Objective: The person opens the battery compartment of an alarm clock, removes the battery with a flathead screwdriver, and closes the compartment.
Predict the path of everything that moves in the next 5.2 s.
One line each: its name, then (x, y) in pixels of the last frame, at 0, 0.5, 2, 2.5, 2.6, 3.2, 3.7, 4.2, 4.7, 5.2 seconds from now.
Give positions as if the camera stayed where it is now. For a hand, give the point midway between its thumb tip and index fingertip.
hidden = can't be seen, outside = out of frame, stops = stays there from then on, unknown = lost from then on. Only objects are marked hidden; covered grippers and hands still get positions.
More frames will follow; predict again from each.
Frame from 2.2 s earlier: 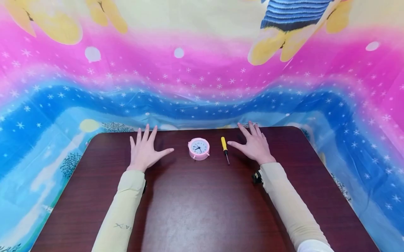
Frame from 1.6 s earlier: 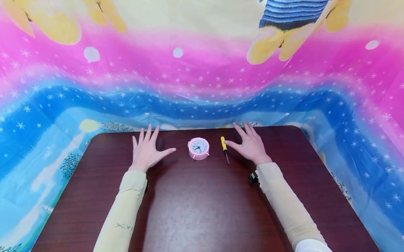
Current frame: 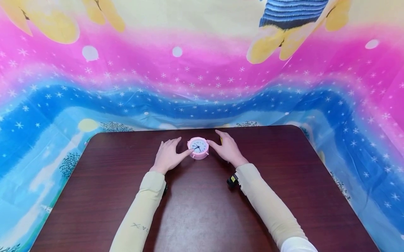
right hand: (214, 135) (209, 139) (210, 143) (208, 139) (208, 139) (208, 141) stops

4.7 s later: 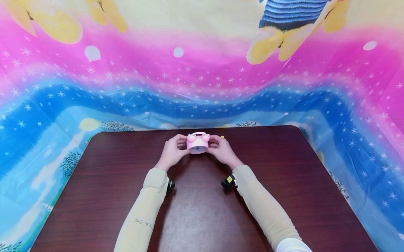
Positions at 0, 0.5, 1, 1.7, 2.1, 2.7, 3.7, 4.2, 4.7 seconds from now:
pink alarm clock: (198, 143) (198, 141) (197, 141) (195, 140) (196, 141) (196, 143) (195, 147) (195, 150) (195, 151)
white battery cover: hidden hidden hidden hidden (195, 134) (196, 135) (195, 139) (195, 143) (195, 144)
left hand: (191, 145) (192, 144) (191, 145) (187, 142) (187, 137) (189, 139) (188, 141) stops

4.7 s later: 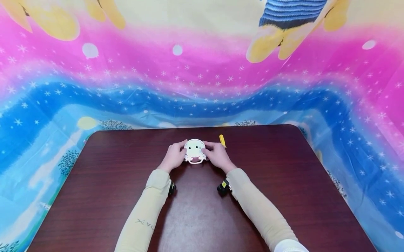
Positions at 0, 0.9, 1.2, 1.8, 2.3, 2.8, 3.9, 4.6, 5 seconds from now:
left hand: (188, 143) (195, 147) stops
right hand: (204, 145) (204, 146) (204, 146) (204, 146) (199, 142) (195, 143) stops

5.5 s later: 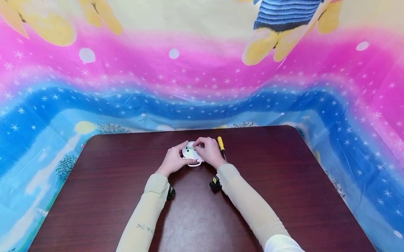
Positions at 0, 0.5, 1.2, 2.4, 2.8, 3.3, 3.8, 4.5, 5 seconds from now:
white battery cover: (191, 145) (191, 144) (197, 143) (216, 139) (222, 138) (230, 139) (236, 140) (242, 144) (245, 148)
right hand: (195, 147) (198, 146) (204, 143) (220, 138) (226, 137) (233, 137) (239, 138) (245, 142) (247, 146)

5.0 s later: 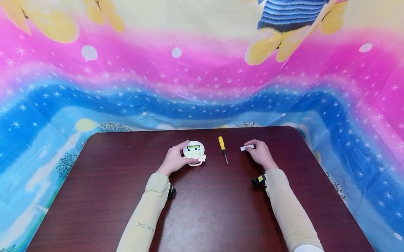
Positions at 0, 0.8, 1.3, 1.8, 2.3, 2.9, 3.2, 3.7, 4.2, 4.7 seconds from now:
right hand: (248, 146) (250, 150) (250, 150) (250, 150) (249, 146) (243, 145) (239, 144) (232, 141) (229, 141) (224, 140)

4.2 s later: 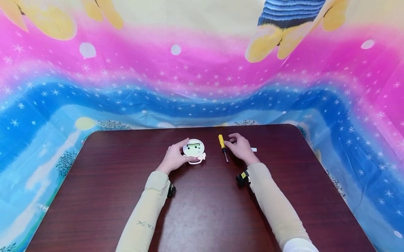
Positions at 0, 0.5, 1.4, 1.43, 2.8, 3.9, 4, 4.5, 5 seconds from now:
yellow-handled screwdriver: (223, 146) (223, 145) (223, 146) (223, 146) (223, 136) (220, 131) (219, 130) (213, 130) (207, 130)
right hand: (229, 139) (224, 138) (223, 141) (223, 141) (226, 130) (221, 127) (220, 127) (212, 126) (205, 127)

